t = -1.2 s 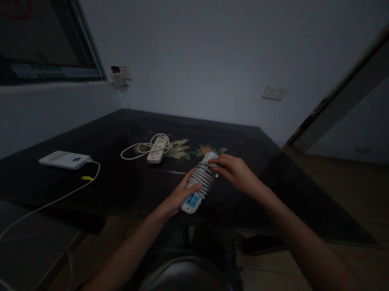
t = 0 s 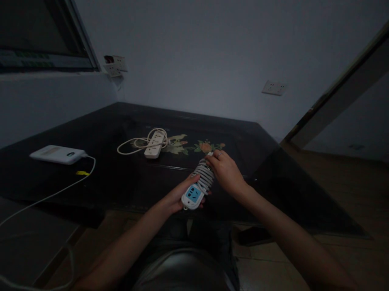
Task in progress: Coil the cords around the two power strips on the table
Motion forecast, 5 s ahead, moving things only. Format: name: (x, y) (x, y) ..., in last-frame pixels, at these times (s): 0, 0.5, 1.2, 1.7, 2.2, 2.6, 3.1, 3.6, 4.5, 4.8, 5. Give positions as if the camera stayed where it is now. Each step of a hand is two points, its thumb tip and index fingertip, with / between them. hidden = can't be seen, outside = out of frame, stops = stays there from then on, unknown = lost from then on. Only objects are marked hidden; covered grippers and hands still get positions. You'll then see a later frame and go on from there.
white and blue power strip with gray cord: (202, 179) (204, 176) (201, 179) (201, 181) (205, 188) (204, 191) (206, 192) (206, 193) (198, 184) (194, 179) (197, 178)
left hand: (200, 175)/(206, 179) (206, 178)/(197, 163) (204, 183)/(195, 162) (203, 184)/(194, 162) (207, 193)/(195, 166) (209, 200)/(196, 171) (211, 201)/(199, 172) (211, 201)/(200, 174) (194, 184)/(187, 170) (194, 183)/(181, 168) (198, 184)/(188, 169)
right hand: (209, 162)/(203, 160) (216, 167)/(207, 160) (211, 170)/(203, 164) (210, 171)/(203, 164) (224, 183)/(218, 171) (216, 191)/(217, 174) (219, 191)/(218, 179) (218, 191)/(217, 178) (206, 197)/(210, 177) (191, 203)/(208, 177) (197, 201)/(211, 177)

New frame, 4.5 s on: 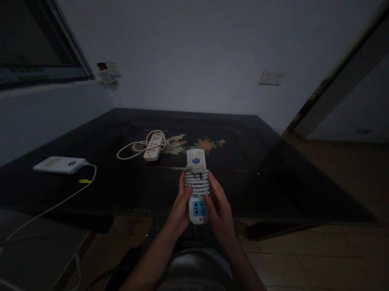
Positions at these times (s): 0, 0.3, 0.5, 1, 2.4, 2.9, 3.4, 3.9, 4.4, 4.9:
white and blue power strip with gray cord: (197, 184) (193, 179) (196, 177) (235, 147) (244, 152) (245, 153) (244, 150) (247, 154) stops
cream power strip with cream cord: (154, 146) (154, 146) (154, 146) (154, 146) (154, 146) (154, 146) (154, 145) (153, 145) (169, 147) (197, 161)
left hand: (192, 183)/(186, 170) (192, 182)/(179, 168) (197, 183)/(186, 168) (209, 163)/(212, 154) (201, 163)/(205, 163) (202, 164)/(206, 164) (154, 141)/(153, 135) (160, 150)/(154, 141) (171, 155)/(167, 143) (197, 170)/(197, 157)
right hand: (205, 196)/(208, 175) (191, 203)/(206, 176) (197, 200)/(210, 175) (235, 158)/(244, 145) (248, 155)/(257, 148) (253, 154)/(254, 148) (243, 157)/(241, 152) (188, 166)/(183, 162) (197, 159)/(196, 152) (202, 156)/(204, 149)

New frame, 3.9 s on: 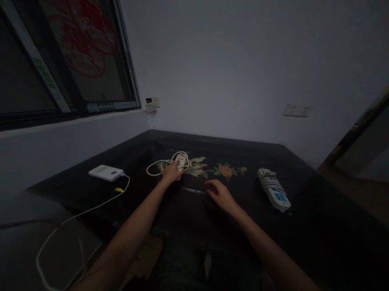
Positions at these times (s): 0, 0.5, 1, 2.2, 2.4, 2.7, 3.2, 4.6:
cream power strip with cream cord: (179, 166) (192, 169) (220, 187) (233, 200) (232, 200) (231, 201) stops
left hand: (184, 171)/(179, 162) (193, 176)/(191, 165) (219, 197)/(219, 183) (223, 181)/(225, 177) (233, 186)/(234, 187) (240, 198)/(234, 198) (237, 193)/(234, 195) (232, 182)/(230, 189)
right hand: (210, 191)/(205, 186) (219, 185)/(218, 178) (224, 183)/(225, 175) (243, 183)/(241, 184) (245, 183)/(245, 187) (237, 190)/(239, 192) (240, 188)/(242, 191) (241, 185)/(239, 187)

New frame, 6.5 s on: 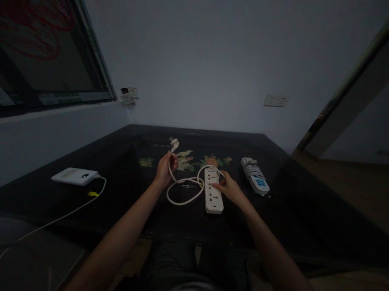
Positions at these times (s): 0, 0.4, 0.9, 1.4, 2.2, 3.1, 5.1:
left hand: (171, 151)/(175, 159) (174, 154)/(179, 149) (177, 174)/(170, 176) (183, 187)/(186, 187) (184, 180)/(187, 171) (175, 176)/(173, 170) unknown
right hand: (213, 183)/(218, 172) (213, 185)/(218, 172) (213, 184)/(218, 172) (211, 171)/(210, 168) (193, 193)/(188, 182) (188, 180)/(185, 178) (177, 188)/(177, 191)

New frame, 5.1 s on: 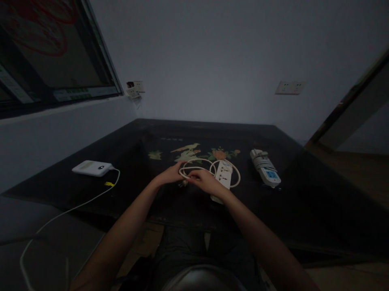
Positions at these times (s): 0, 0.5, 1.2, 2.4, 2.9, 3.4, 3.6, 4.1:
cream power strip with cream cord: (222, 179) (223, 179) (223, 182) (225, 184) (230, 186) (228, 187) (228, 190) (226, 191)
right hand: (187, 179)/(187, 182) (190, 195)/(190, 196) (217, 162)/(215, 163) (213, 160)/(211, 160) (216, 159)/(214, 157) (212, 161)/(209, 159) (212, 162)/(209, 159) (208, 168)/(208, 165)

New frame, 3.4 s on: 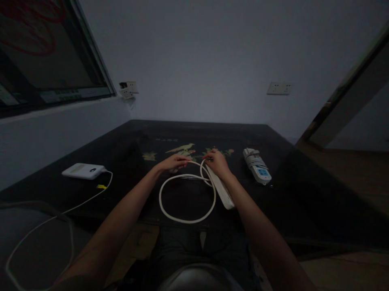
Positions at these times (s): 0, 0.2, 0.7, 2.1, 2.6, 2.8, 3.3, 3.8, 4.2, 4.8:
cream power strip with cream cord: (221, 186) (221, 188) (219, 190) (211, 182) stops
left hand: (188, 163)/(192, 162) (197, 166)/(199, 166) (200, 165)/(203, 160) (195, 167)/(200, 160) (192, 163)/(197, 161) (192, 161)/(196, 159) (205, 155)/(209, 157) (201, 138)/(213, 144) (180, 138)/(190, 142) (188, 157)/(187, 158)
right hand: (206, 160)/(203, 159) (205, 161)/(202, 159) (201, 167)/(202, 165) (212, 159)/(212, 160) (226, 143)/(226, 143) (234, 140)/(234, 140) (230, 139)/(229, 136) (203, 152)/(200, 149) (212, 167)/(208, 166) (199, 189)/(198, 180)

